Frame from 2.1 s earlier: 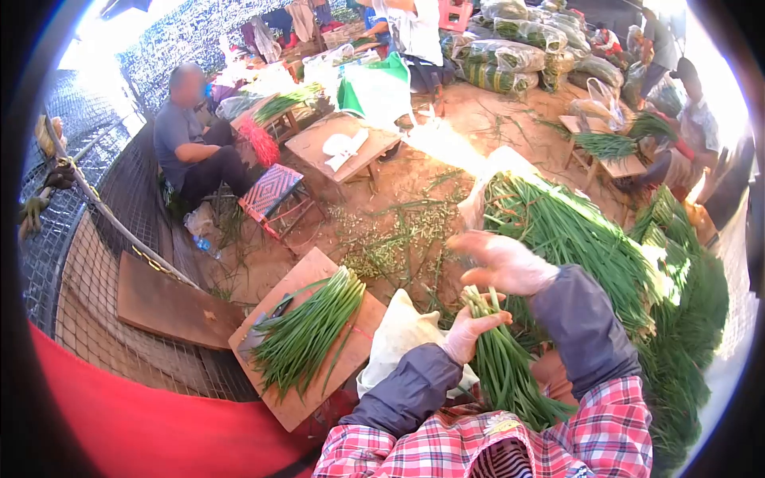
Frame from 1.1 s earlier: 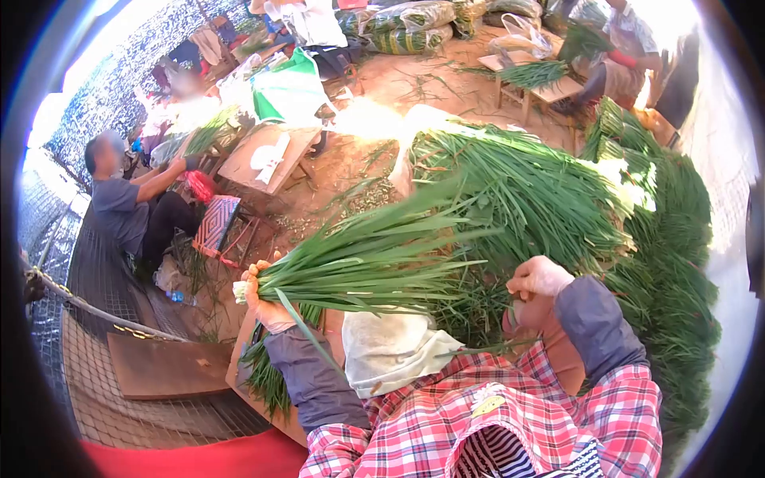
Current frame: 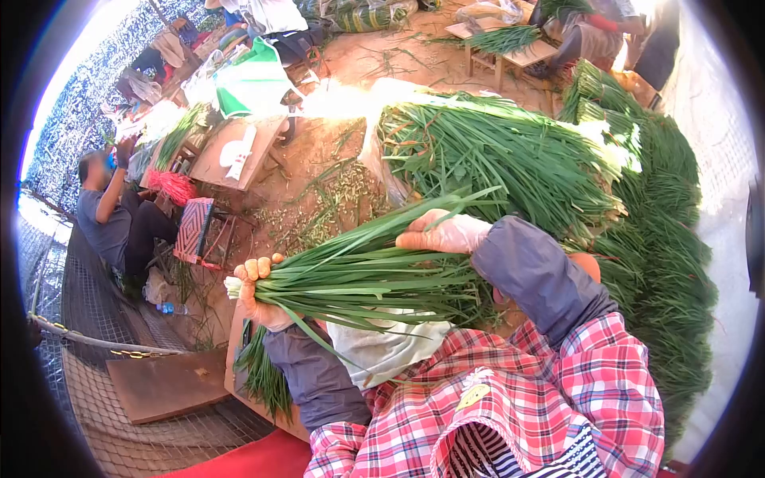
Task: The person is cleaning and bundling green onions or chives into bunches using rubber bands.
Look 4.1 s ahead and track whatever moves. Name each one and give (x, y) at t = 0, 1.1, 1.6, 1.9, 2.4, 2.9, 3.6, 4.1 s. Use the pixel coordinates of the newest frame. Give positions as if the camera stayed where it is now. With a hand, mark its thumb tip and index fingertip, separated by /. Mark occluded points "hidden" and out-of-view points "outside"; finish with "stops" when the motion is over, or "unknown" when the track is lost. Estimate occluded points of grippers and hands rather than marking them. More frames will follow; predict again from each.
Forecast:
bunch of green chives: (353, 275) (362, 263) (353, 269) (335, 242) (325, 226) (324, 222) (393, 295) (398, 299)
left hand: (247, 280)/(248, 283) (235, 286)/(246, 273) (245, 271)/(245, 266) (223, 274)/(227, 267) (234, 228)/(236, 225) (267, 201)/(257, 204) (336, 253)/(353, 216) (360, 262)/(370, 241)
right hand: (403, 249)/(405, 246) (406, 264)/(387, 245) (395, 269)/(387, 260) (463, 273)/(465, 264) (391, 254)/(382, 239) (346, 249)/(325, 176) (381, 292)/(366, 303) (364, 240)/(368, 234)

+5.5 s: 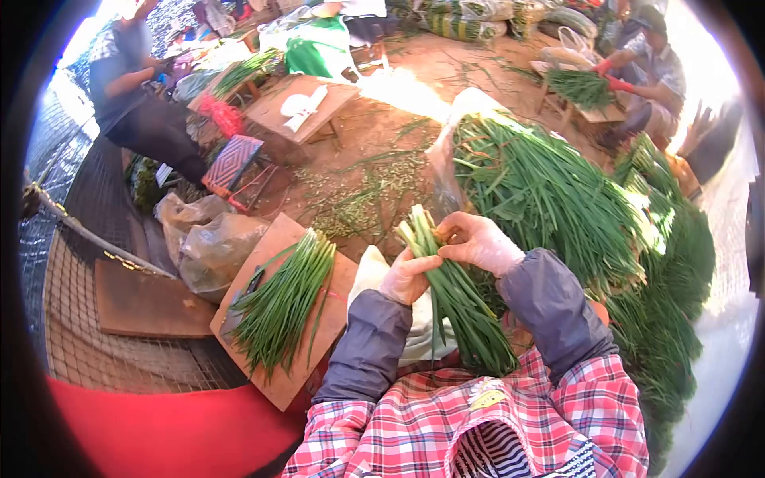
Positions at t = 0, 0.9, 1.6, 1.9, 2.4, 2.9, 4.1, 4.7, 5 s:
bunch of green chives: (457, 296) (455, 304) (457, 304) (454, 301) (427, 297) (426, 296) (389, 259) (407, 296) (406, 296)
left hand: (436, 260)/(442, 233) (439, 270)/(433, 237) (411, 243)/(433, 238) (435, 256)/(436, 231) (387, 262)/(397, 233) (400, 260)/(399, 246) (293, 253)/(292, 241) (323, 278)/(324, 264) (340, 275)/(343, 263)
right hand: (443, 255)/(439, 232) (475, 221)/(477, 206) (444, 276)/(445, 266) (446, 263)/(450, 260) (456, 268)/(450, 250) (438, 274)/(439, 270) (528, 244)/(526, 248) (449, 279)/(439, 265) (442, 277)/(437, 268)

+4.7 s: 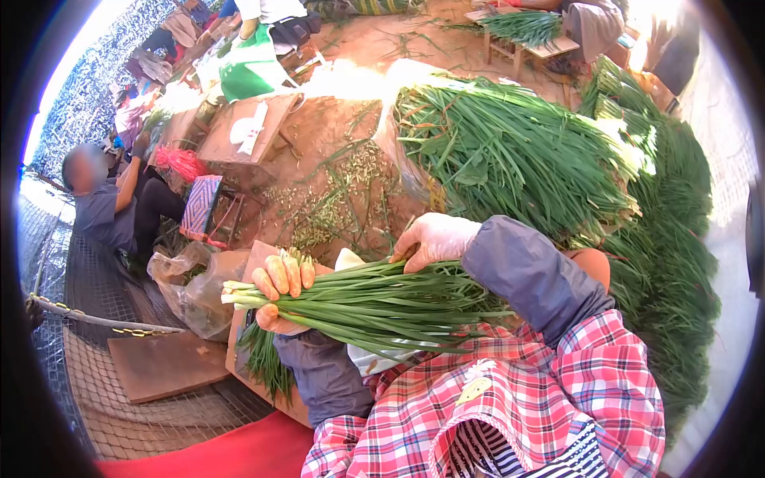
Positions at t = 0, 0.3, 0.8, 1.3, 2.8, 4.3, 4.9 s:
bunch of green chives: (365, 305) (365, 304) (379, 300) (360, 289) (317, 242) (280, 302) hidden
left hand: (272, 313)/(272, 298) (285, 307)/(288, 293) (321, 285)/(324, 269) (277, 273)/(283, 268) (257, 248)/(261, 243) (323, 299)/(287, 269) (424, 207)/(415, 183)
right hand: (410, 272)/(398, 259) (403, 272)/(398, 263) (393, 213)/(373, 226) (424, 272)/(418, 277) (443, 308)/(444, 299) (469, 184)/(466, 152) (450, 114)/(460, 75)

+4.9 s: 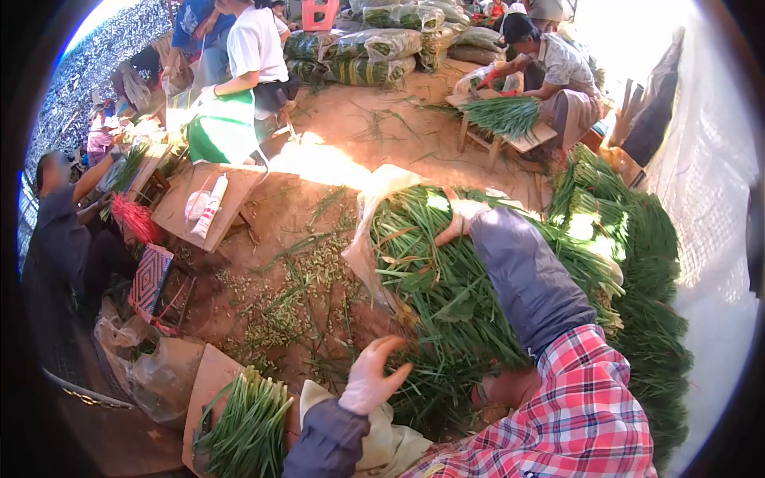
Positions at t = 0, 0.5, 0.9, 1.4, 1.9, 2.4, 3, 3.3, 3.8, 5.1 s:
bunch of green chives: (502, 217) (514, 222) (554, 216) (411, 352) (378, 365) (408, 439) (412, 396) (352, 430) (365, 439) (349, 457)
left hand: (410, 367)/(400, 338) (438, 308)/(421, 274) (426, 315)/(405, 287) (370, 327)/(368, 302) (253, 369)/(254, 346) (363, 424)/(358, 366) (445, 446)/(403, 399) (366, 475)/(379, 435) outside/(376, 468) outside
right hand: (439, 244)/(450, 189) (481, 229)/(474, 195) (554, 230)/(542, 191) (457, 388)/(445, 337) (613, 329)/(606, 313) (444, 464)/(413, 382) (411, 424)/(408, 381) (490, 370)/(484, 333) (374, 417)/(383, 360) (398, 389)/(403, 302)

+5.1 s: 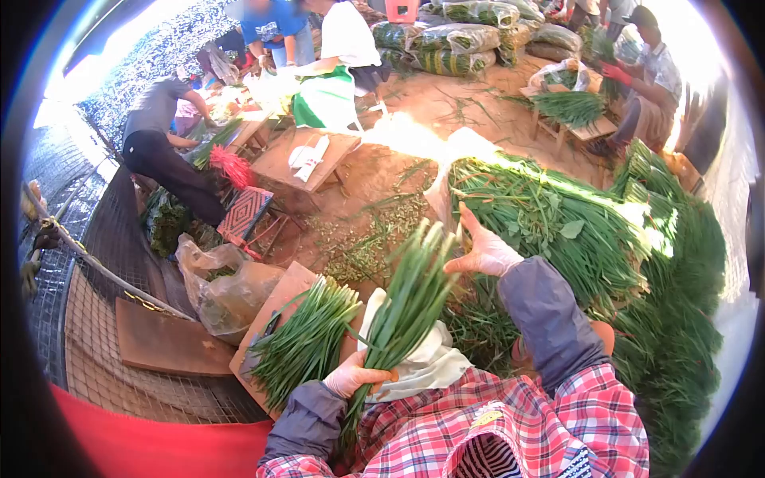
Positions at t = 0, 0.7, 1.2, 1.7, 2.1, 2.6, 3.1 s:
bunch of green chives: (400, 317) (395, 332) (373, 289) (439, 309) (434, 321) (430, 331) (399, 339)
left hand: (389, 378)/(395, 368) (382, 388)/(391, 368) (380, 349)/(379, 327) (420, 342)/(376, 294) (444, 366)/(451, 347) (430, 379)/(434, 372) (398, 388)/(404, 374)
right hand: (450, 268)/(463, 201) (491, 245)/(488, 245) (457, 326)/(444, 296) (440, 288)/(429, 267) (454, 270)/(427, 268) (475, 239)/(468, 250) (509, 224)/(510, 234)

